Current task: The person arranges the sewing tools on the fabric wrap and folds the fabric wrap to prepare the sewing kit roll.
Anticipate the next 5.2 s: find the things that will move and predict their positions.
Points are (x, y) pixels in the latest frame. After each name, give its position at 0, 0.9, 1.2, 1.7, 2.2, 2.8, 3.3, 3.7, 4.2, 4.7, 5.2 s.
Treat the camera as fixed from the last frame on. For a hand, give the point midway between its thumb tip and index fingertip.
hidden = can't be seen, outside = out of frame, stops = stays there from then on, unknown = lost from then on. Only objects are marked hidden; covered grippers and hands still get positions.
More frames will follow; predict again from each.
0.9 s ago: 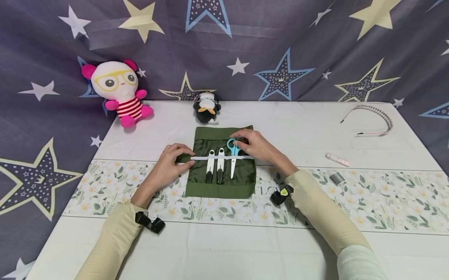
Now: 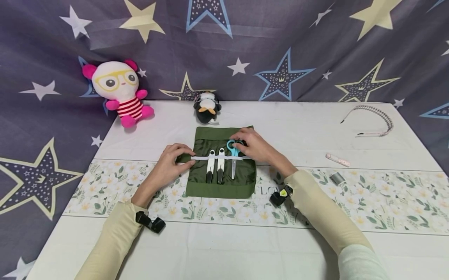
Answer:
pale pink stick-shaped sewing tool: (338, 159) (338, 159) (338, 159) (338, 159) (338, 159) (338, 160) (337, 160) (338, 159) (337, 157) (329, 148) (306, 141)
right hand: (227, 142) (266, 132) (296, 131) (325, 139) (341, 157) (340, 163) (339, 162) (341, 161) (341, 154) (332, 145) (308, 138)

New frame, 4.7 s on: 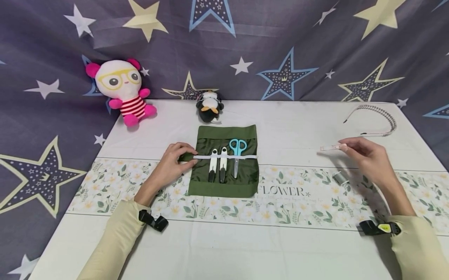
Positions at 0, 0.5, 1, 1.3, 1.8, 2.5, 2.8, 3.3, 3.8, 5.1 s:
pale pink stick-shaped sewing tool: (333, 148) (309, 141) (282, 136) (266, 134) (237, 135) (206, 139) (206, 144) (204, 147) stops
right hand: (335, 145) (311, 138) (284, 131) (266, 128) (236, 128) (203, 132) (201, 138) (200, 140) stops

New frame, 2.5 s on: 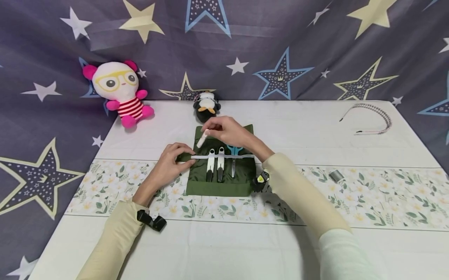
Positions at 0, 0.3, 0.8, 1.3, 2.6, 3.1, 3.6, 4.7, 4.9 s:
pale pink stick-shaped sewing tool: (203, 139) (203, 143) (201, 147) (200, 148) (199, 149) (198, 151) (199, 152) (197, 156) (196, 157)
right hand: (200, 132) (198, 138) (197, 140) (197, 140) (195, 141) (194, 143) (195, 143) (193, 149) (193, 149)

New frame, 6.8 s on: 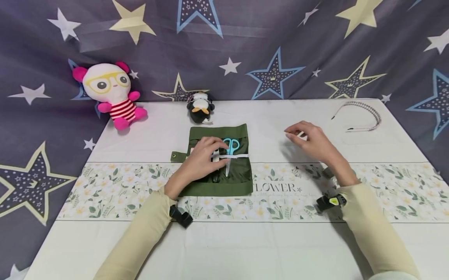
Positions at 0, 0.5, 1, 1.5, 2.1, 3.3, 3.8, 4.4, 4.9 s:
grey thread spool: (328, 173) (328, 173) (330, 172) (327, 170) (313, 159) (263, 147) (253, 146) (248, 146) (246, 146)
left hand: (224, 155) (233, 152) (233, 153) (235, 155) stops
right hand: (281, 134) (316, 150) (329, 171) (326, 171) (310, 159) (260, 146) (250, 144) (245, 143) (243, 143)

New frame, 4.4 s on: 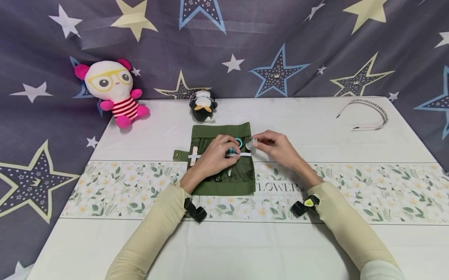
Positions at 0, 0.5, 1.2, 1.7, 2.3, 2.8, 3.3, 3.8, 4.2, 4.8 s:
grey thread spool: (251, 145) (249, 145) (246, 148) (245, 149) stops

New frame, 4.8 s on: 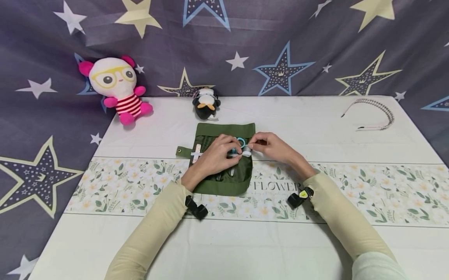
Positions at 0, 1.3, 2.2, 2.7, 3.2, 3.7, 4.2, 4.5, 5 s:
left hand: (236, 155) (236, 157) (236, 156) (236, 155) (215, 154) (185, 167) (181, 186) (182, 190) (180, 190)
right hand: (245, 147) (245, 149) (244, 150) (244, 145) (250, 135) (251, 126) stops

